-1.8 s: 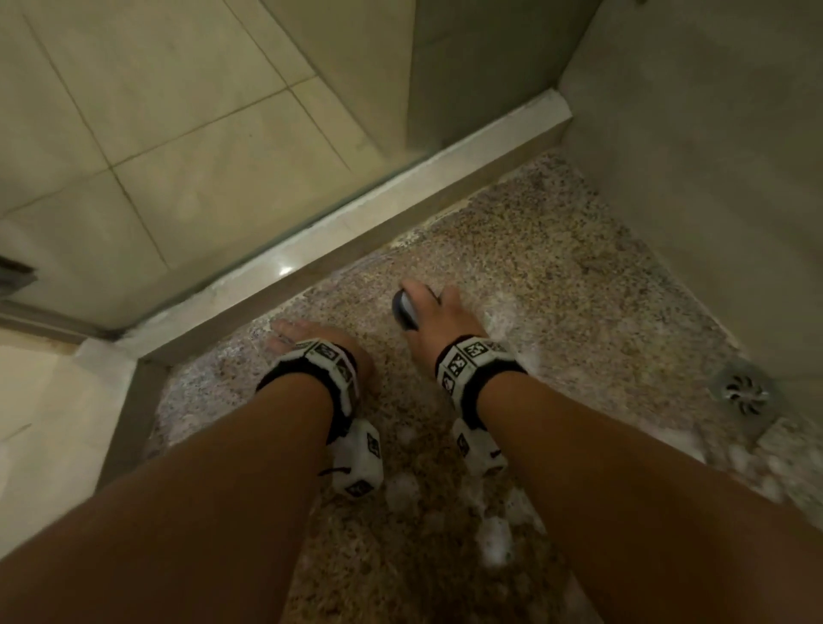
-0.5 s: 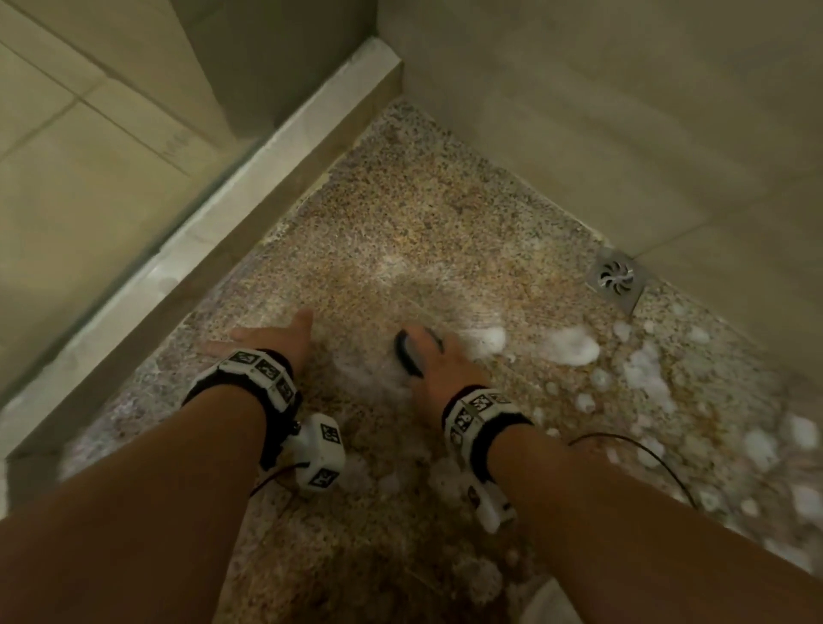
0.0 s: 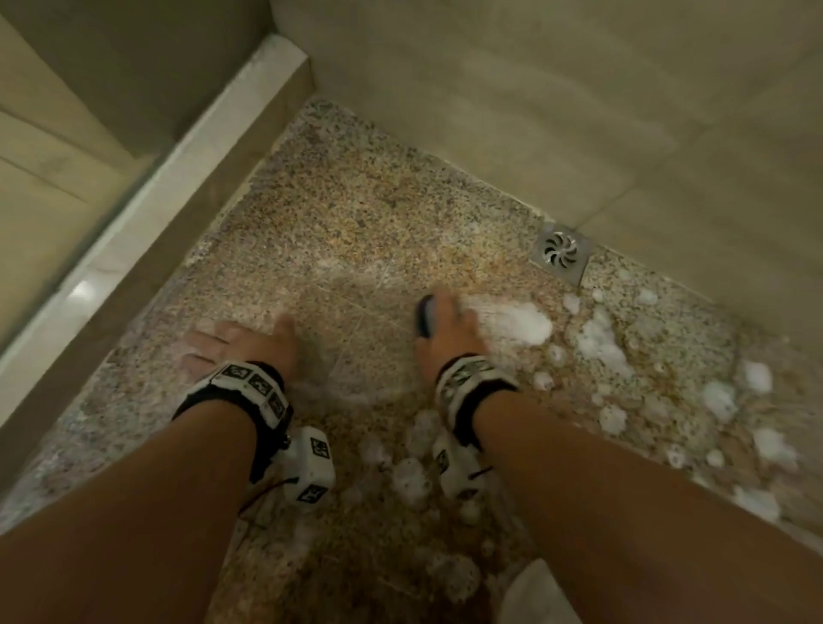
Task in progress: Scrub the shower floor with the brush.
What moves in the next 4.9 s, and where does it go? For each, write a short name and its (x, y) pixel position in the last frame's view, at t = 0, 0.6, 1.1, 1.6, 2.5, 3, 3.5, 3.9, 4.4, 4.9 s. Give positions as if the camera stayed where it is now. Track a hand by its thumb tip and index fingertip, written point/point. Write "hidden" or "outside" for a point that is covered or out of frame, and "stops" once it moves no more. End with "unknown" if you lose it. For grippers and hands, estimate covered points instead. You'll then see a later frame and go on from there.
dark blue and gray scrub brush: (432, 319) (557, 312) (376, 318) (234, 431) (250, 310) (218, 315) (224, 306) (173, 445) (125, 410) (143, 338)
left hand: (286, 313)/(217, 322) (325, 292)/(263, 294) (260, 288)/(208, 307) (154, 342)/(114, 373) (116, 442)/(107, 476) (129, 515)/(93, 568) (151, 492)/(84, 573) (99, 496)/(82, 558) (112, 505)/(73, 577) (125, 500)/(149, 517)
right hand: (429, 339)/(435, 288) (545, 331)/(573, 291) (384, 331)/(364, 287) (251, 470)/(202, 438) (266, 326)/(230, 281) (239, 332)/(201, 290) (231, 321)/(205, 273) (196, 445)/(121, 436) (159, 413)/(87, 382) (161, 361)/(153, 316)

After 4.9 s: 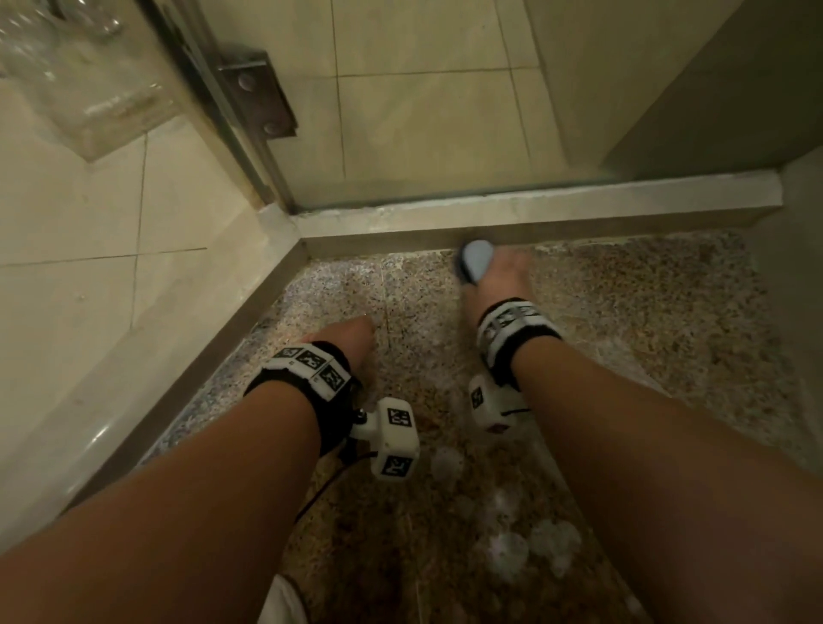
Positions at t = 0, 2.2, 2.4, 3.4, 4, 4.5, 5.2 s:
dark blue and gray scrub brush: (477, 264) (317, 290) (328, 280) (297, 332) (340, 300) (354, 287) (287, 345)
left hand: (371, 335)/(355, 355) (220, 295)/(219, 332) (233, 290)/(234, 347) (234, 290)/(235, 352) (233, 290)/(233, 350) (232, 309)/(226, 332) (195, 338)/(211, 274)
right hand: (470, 287)/(494, 258) (319, 308)/(335, 277) (324, 299)/(347, 274) (296, 355)/(312, 317) (342, 317)/(361, 287) (352, 308)/(371, 279) (299, 362)/(304, 330)

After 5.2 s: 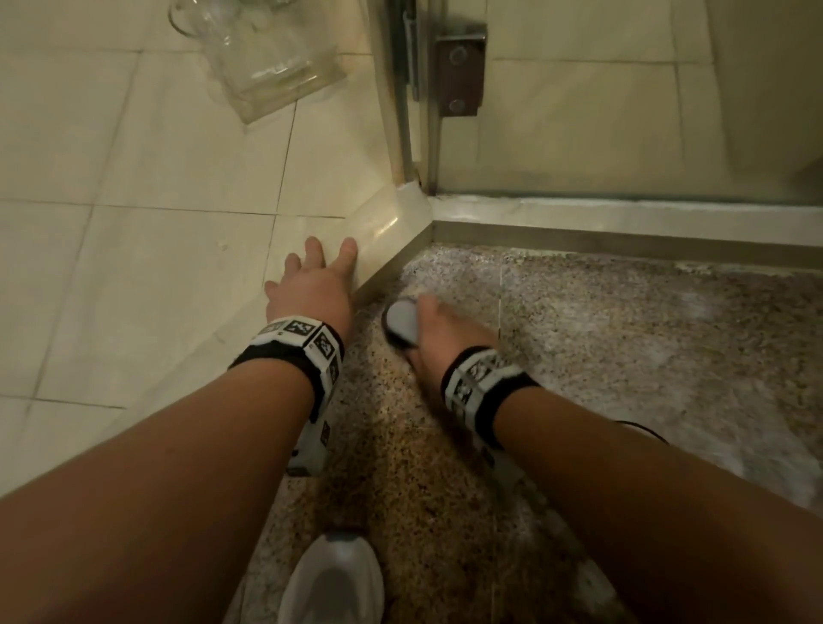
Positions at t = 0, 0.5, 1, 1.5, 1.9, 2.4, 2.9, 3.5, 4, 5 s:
dark blue and gray scrub brush: (404, 323) (384, 334) (473, 303) (525, 313) (608, 323) (619, 343) (626, 357) (663, 342) (651, 335) (718, 296)
left hand: (324, 302)/(347, 243) (337, 296)/(346, 237) (327, 300)/(347, 236) (340, 296)/(347, 238) (394, 294)/(347, 241) (410, 290)/(347, 245) stops
right hand: (413, 342)/(422, 311) (396, 349)/(404, 326) (469, 325)/(494, 295) (513, 335)/(551, 307) (591, 340)/(635, 323) (603, 361)/(643, 347) (613, 375)/(646, 355) (643, 358)/(684, 348) (634, 350)/(676, 337) (686, 306)/(746, 305)

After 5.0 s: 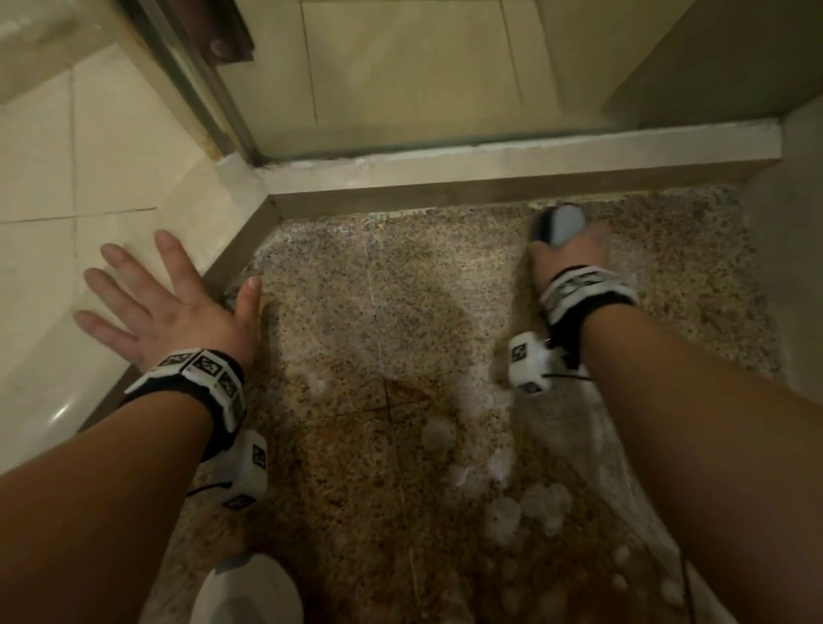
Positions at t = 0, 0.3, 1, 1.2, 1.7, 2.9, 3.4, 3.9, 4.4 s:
dark blue and gray scrub brush: (563, 228) (356, 307) (236, 415) (293, 336) (236, 390) (163, 426) (160, 434) (226, 404) (317, 400)
left hand: (255, 278)/(163, 241) (256, 278)/(164, 240) (76, 366)/outside (90, 365)/(4, 361) (86, 373)/(1, 360) outside outside outside (14, 437)/outside
right hand: (539, 243)/(587, 232) (352, 331)/(378, 294) (252, 434)/(258, 394) (292, 363)/(310, 318) (247, 410)/(255, 372) (190, 434)/(182, 399) (189, 445)/(177, 408) (250, 417)/(243, 387) (326, 426)/(334, 394)

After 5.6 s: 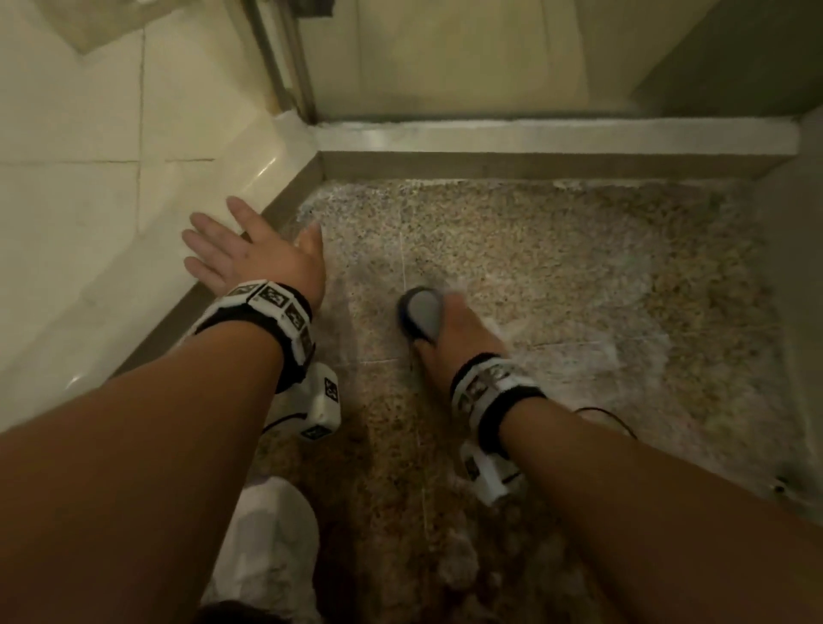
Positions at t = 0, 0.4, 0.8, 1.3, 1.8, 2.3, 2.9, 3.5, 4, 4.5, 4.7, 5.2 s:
dark blue and gray scrub brush: (424, 315) (525, 304) (574, 344) (632, 359) (632, 358) (629, 347) (637, 343) (698, 330) (716, 328) (733, 313) (757, 313) (779, 330)
left hand: (313, 226)/(233, 205) (449, 222)/(396, 194) (499, 220)/(470, 198) (564, 188)/(539, 160) (559, 228)/(557, 185) (526, 207)/(537, 147) (536, 232)/(545, 138) (521, 235)/(542, 142) (523, 239)/(544, 144) (557, 238)/(547, 139) (558, 238)/(551, 137) (554, 227)/(548, 137)
right hand: (417, 340)/(440, 305) (507, 324)/(541, 304) (559, 357)/(594, 343) (616, 369)/(659, 358) (621, 373)/(654, 358) (616, 359)/(654, 347) (624, 353)/(662, 343) (681, 337)/(728, 340) (698, 336)/(741, 336) (715, 319)/(760, 317) (733, 316)/(784, 321) (748, 329)/(802, 343)

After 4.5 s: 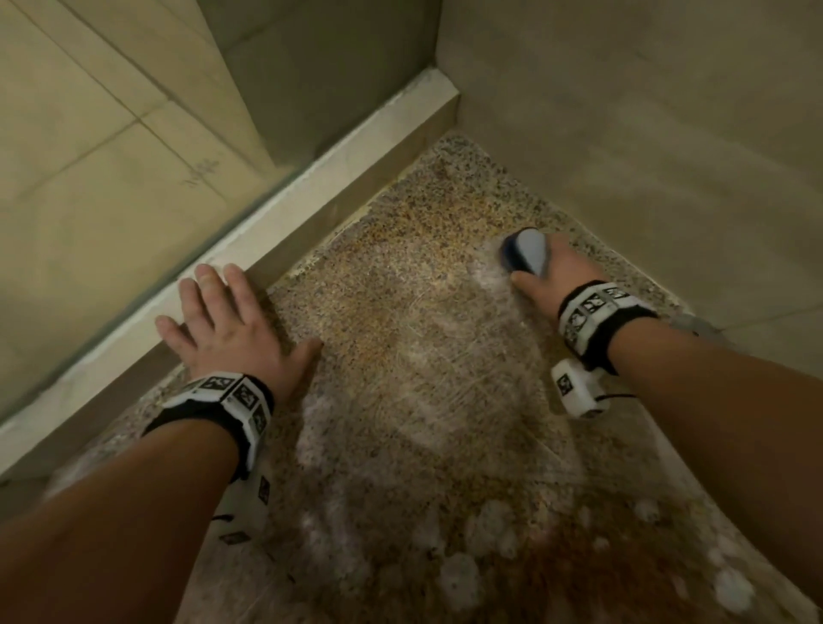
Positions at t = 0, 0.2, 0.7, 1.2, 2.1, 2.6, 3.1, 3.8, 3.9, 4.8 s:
dark blue and gray scrub brush: (527, 253) (545, 235) (572, 236) (516, 203) (562, 344) (587, 378) (599, 393) (677, 371) (690, 353) (587, 430)
left hand: (321, 333)/(225, 267) (321, 334)/(226, 263) (310, 328)/(225, 264) (310, 323)/(227, 263) (308, 311)/(230, 270) (420, 330)/(379, 269) (492, 397)/(474, 326) (469, 425)/(459, 346) (464, 425)/(453, 347) (462, 424)/(451, 343)
right hand: (517, 272)/(550, 237) (530, 255)/(569, 224) (550, 255)/(597, 230) (517, 219)/(518, 176) (557, 359)/(564, 305) (579, 396)/(590, 338) (589, 413)/(602, 355) (660, 387)/(690, 335) (673, 373)/(713, 325) (580, 443)/(581, 383)

